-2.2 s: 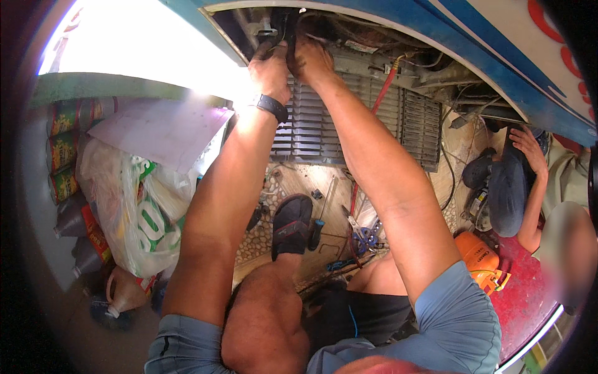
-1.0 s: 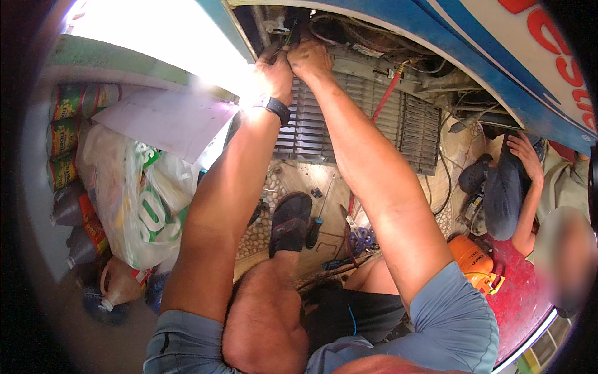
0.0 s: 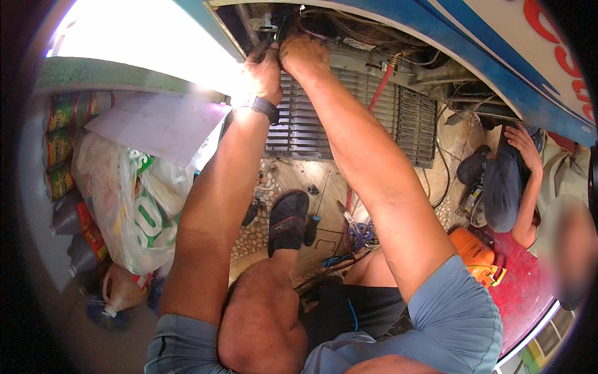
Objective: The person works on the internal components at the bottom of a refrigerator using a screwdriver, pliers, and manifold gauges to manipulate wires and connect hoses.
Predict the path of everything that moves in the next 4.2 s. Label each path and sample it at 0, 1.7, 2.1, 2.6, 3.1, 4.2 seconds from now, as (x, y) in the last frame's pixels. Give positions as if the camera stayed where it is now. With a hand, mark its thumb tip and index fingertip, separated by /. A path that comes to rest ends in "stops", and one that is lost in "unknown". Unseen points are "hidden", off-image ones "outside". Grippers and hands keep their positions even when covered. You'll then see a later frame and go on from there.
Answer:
left hand: (274, 44)/(268, 41) (272, 46)/(268, 41) (275, 52)/(273, 41) (281, 61)/(279, 47) (280, 34)/(281, 32) (293, 29)/(289, 38)
right hand: (283, 46)/(292, 37) (283, 36)/(288, 35) (289, 31)/(288, 34) (285, 33)/(281, 35) (284, 31)/(289, 25) (275, 43)/(282, 35)

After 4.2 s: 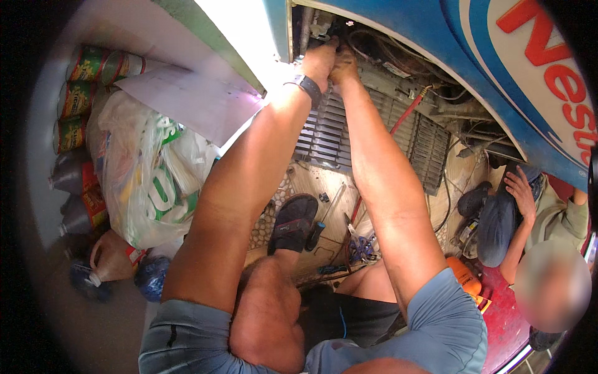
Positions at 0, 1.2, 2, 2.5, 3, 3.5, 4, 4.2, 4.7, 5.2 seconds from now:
black compressor relay housing with wires: (338, 39) (345, 44) (339, 41) (337, 42) (339, 43) (337, 36) (332, 38) (341, 39) (329, 31) (333, 38)
left hand: (344, 42)/(336, 49) (339, 49)/(334, 46) (322, 42)/(325, 48) (322, 43)/(323, 55) (323, 43)/(317, 57) (328, 51)/(327, 52) (329, 50)/(324, 49) (339, 52)/(326, 45) (333, 41)/(331, 42) (333, 26)/(325, 36)
right hand: (323, 51)/(330, 45) (330, 52)/(340, 45) (318, 50)/(333, 42) (319, 52)/(337, 48) (321, 50)/(348, 36) (334, 45)/(347, 43) (328, 45)/(333, 47) (343, 43)/(345, 43) (343, 31)/(350, 32) (329, 40)/(336, 31)

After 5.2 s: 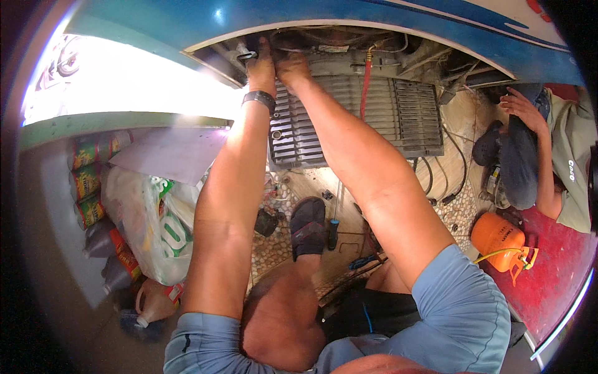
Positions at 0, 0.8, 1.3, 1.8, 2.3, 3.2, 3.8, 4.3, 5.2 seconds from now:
left hand: (264, 37)/(268, 47) (285, 66)/(274, 45) (275, 42)/(263, 29) (258, 21)/(265, 23) (276, 41)/(265, 34) (265, 53)/(258, 43) (267, 55)/(256, 35) (269, 64)/(269, 55) (270, 66)/(262, 59)
right hand: (268, 51)/(273, 38) (286, 64)/(285, 55) (327, 193)/(326, 180) (344, 203)/(344, 192) (349, 213)/(351, 202) (341, 210)/(341, 198) (349, 210)/(348, 199) (319, 100)/(322, 74) (280, 65)/(277, 61)

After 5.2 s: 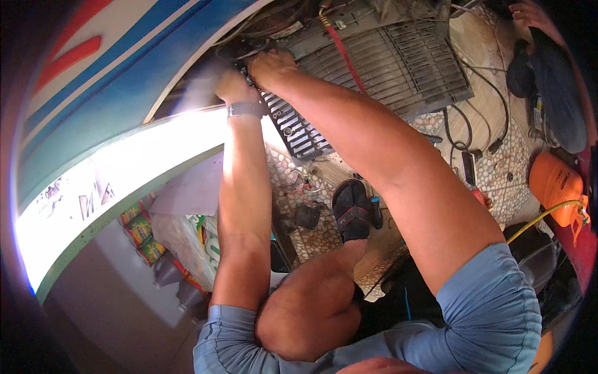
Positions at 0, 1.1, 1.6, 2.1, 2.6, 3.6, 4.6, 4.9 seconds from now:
black compressor relay housing with wires: (242, 65) (256, 74) (251, 71) (254, 66) (236, 69) (248, 64) hidden hidden
left hand: (252, 74)/(241, 71) (237, 59)/(241, 54) (233, 64)/(238, 60) (241, 74)/(241, 68) (228, 73)/(226, 68) (239, 59)/(246, 50) (226, 60)/(233, 54) (232, 40)/(240, 50)
right hand: (258, 71)/(256, 66) (240, 64)/(240, 67) (251, 73)/(251, 67) (250, 75)/(249, 65) (234, 81)/(236, 63) (266, 91)/(266, 59) (346, 159)/(342, 135) (359, 158)/(355, 136)

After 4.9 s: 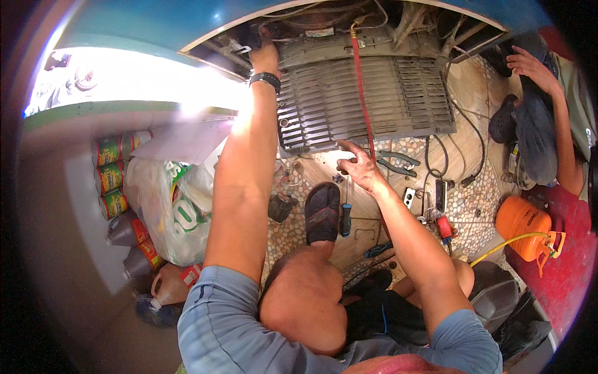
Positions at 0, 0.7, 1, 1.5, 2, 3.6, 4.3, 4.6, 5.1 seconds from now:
black power plug with cord: (468, 180) (468, 180) (468, 180) (468, 180) (468, 180) (451, 180) (449, 187) (444, 187) (444, 191)
black compressor relay housing with wires: hidden hidden (268, 36) (255, 37) stops
left hand: (259, 26)/(259, 39) (275, 60)/(264, 37) (273, 38)/(254, 40) (278, 67)/(261, 49) (285, 90)/(273, 71) (439, 183)/(438, 164) (435, 184)/(431, 172) (439, 185)/(436, 173) (435, 195)/(430, 175)
right hand: (336, 162)/(336, 143) (349, 165)/(349, 146) (343, 166)/(343, 148) (340, 169)/(339, 151) (366, 195)/(366, 179) (455, 177)/(455, 183) (451, 183)/(455, 180) (444, 185)/(451, 180) (446, 187)/(447, 184)

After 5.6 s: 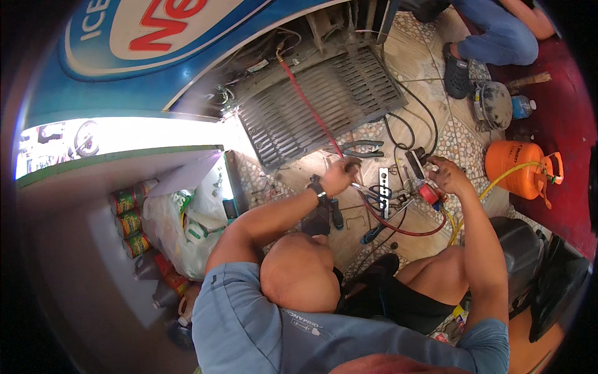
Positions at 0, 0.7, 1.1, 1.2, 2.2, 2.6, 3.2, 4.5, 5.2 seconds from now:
black power plug with cord: (423, 157) (423, 157) (423, 157) (423, 157) (426, 159) (427, 163) (438, 159) hidden hidden
red charging hose: (297, 88) (297, 88) (297, 88) (297, 88) (297, 88) (297, 88) (297, 88) (298, 89) (283, 85)
left hand: (356, 168)/(359, 163) (286, 60)/(295, 53) (288, 56)/(292, 53) (289, 55)/(293, 53) (284, 70)/(289, 69) (400, 169)/(412, 152) (408, 165)/(421, 164) (288, 65)/(297, 67) (281, 68)/(282, 70)
right hand: (428, 173)/(431, 160) (408, 185)/(410, 171) (411, 183)/(415, 171) (412, 183)/(416, 171) (430, 153)/(432, 160) (427, 155)/(430, 154) (447, 149)/(449, 151) (324, 75)/(324, 71) (305, 49)/(306, 46)

